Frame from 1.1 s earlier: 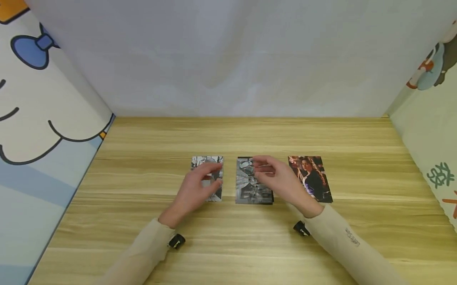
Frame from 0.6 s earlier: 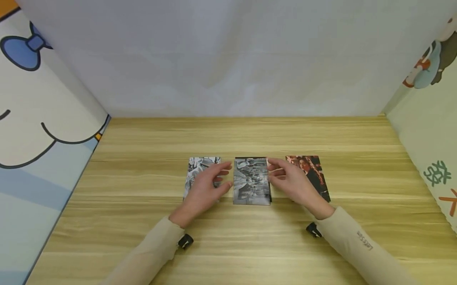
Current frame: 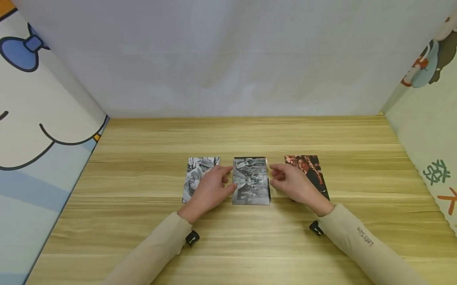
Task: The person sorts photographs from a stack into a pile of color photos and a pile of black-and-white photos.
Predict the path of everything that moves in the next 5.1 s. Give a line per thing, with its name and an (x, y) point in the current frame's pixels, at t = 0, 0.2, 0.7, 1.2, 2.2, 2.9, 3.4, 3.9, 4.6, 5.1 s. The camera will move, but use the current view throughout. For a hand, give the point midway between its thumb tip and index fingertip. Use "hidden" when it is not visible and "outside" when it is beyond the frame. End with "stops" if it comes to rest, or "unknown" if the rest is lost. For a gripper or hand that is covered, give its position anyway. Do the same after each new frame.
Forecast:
black-and-white group photo: (251, 181) (251, 181) (251, 181) (251, 181) (252, 177) (249, 174) (248, 172) (247, 173) (241, 173) (237, 173)
left hand: (232, 174) (232, 174) (231, 176) (232, 177) (232, 174) (229, 171) (227, 170) (225, 171) (220, 171) (217, 171)
right hand: (265, 171) (265, 171) (262, 174) (262, 173) (263, 169) (262, 168) (262, 168) (260, 169) (255, 167) (250, 168)

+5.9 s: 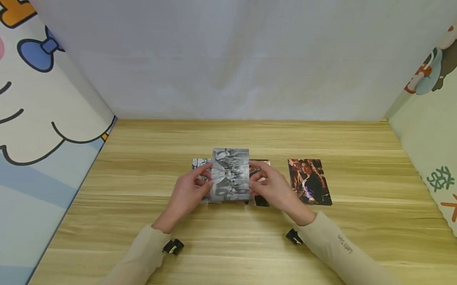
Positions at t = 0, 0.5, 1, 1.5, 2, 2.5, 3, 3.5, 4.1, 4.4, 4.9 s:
black-and-white group photo: (231, 174) (225, 173) (220, 173) (215, 173) (210, 173) (205, 173) (205, 174) (205, 174) stops
left hand: (211, 172) (205, 172) (201, 172) (196, 170) (191, 169) (188, 169) (187, 169) (187, 169) (187, 171) stops
right hand: (244, 171) (239, 170) (235, 169) (230, 168) (225, 167) (221, 167) stops

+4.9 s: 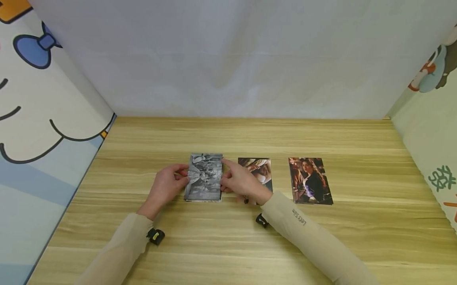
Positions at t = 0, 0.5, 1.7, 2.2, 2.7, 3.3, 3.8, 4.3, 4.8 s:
left hand: (188, 171) (189, 172) (190, 171) (204, 169) (222, 171) (233, 174) (233, 179) (236, 179) (235, 174)
right hand: (219, 167) (219, 168) (222, 167) (239, 163) (260, 162) (267, 169) (268, 178) (263, 173) (264, 167)

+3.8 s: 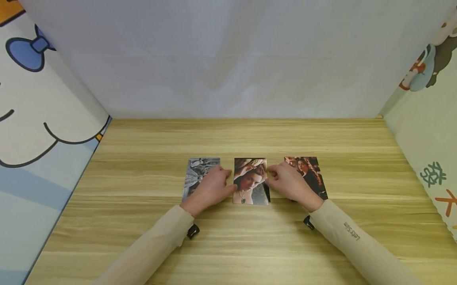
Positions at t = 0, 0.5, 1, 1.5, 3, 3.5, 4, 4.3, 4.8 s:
color photo of woman with necklace: (251, 181) (250, 181) (251, 176) (252, 173) (272, 171) (279, 170) (285, 171) (290, 171) (295, 172)
left hand: (230, 179) (233, 179) (232, 174) (231, 172) (249, 169) (256, 169) (261, 169) (266, 169) (271, 170)
right hand: (264, 177) (260, 173) (260, 167) (263, 164) (283, 163) (291, 165) (297, 165) (301, 165) (305, 165)

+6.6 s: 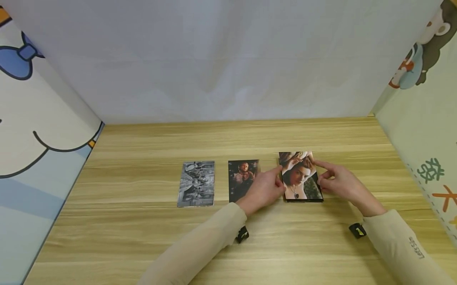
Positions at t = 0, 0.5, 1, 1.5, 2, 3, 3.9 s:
left hand: (276, 174) (277, 176) (276, 176) (276, 177) (278, 177) (254, 167) (232, 175)
right hand: (309, 169) (309, 170) (308, 171) (308, 172) (308, 174) (286, 170) (263, 174)

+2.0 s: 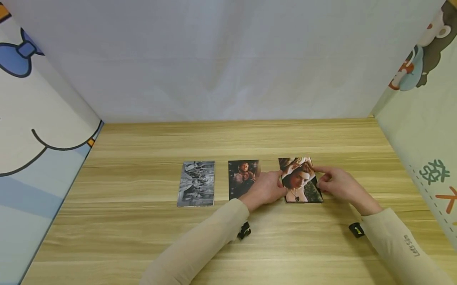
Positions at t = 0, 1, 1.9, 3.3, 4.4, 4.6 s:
left hand: (278, 177) (254, 168) (232, 175) (230, 181) stops
right hand: (308, 174) (286, 170) (263, 174) (256, 175) (258, 173) (259, 172)

